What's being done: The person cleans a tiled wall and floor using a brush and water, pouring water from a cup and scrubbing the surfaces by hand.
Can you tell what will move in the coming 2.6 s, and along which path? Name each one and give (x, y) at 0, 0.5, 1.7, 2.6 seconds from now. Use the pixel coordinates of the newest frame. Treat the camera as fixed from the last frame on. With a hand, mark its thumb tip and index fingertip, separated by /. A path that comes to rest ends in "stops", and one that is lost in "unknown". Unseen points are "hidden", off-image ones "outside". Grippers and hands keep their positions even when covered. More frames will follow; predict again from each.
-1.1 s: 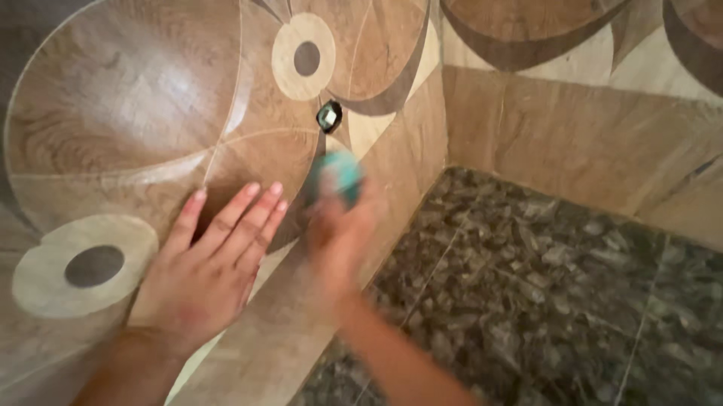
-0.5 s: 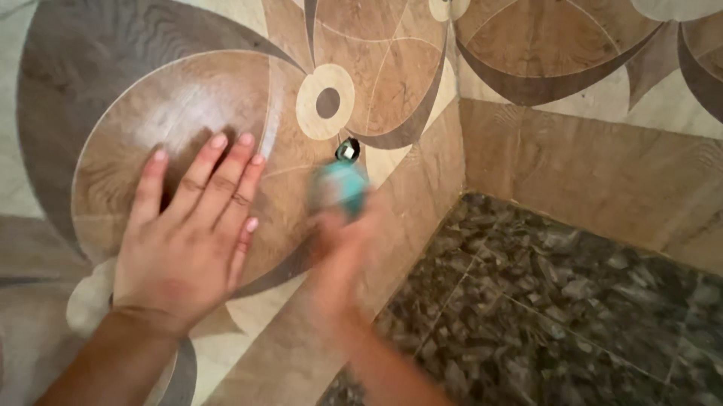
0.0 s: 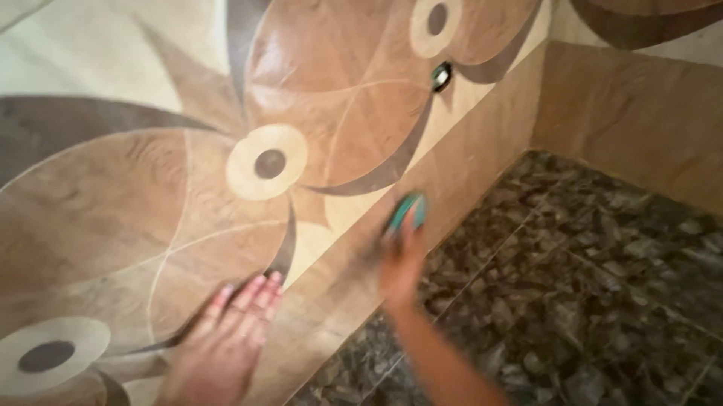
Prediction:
teal scrub brush: (408, 213) (419, 211) (372, 115) (483, 210)
left hand: (246, 332)/(277, 282) (237, 354)/(240, 310) (229, 359)/(189, 325) (350, 385)/(344, 345)
right hand: (392, 233)/(399, 223) (396, 227)/(417, 202) (358, 158)/(383, 120) (479, 234)/(486, 201)

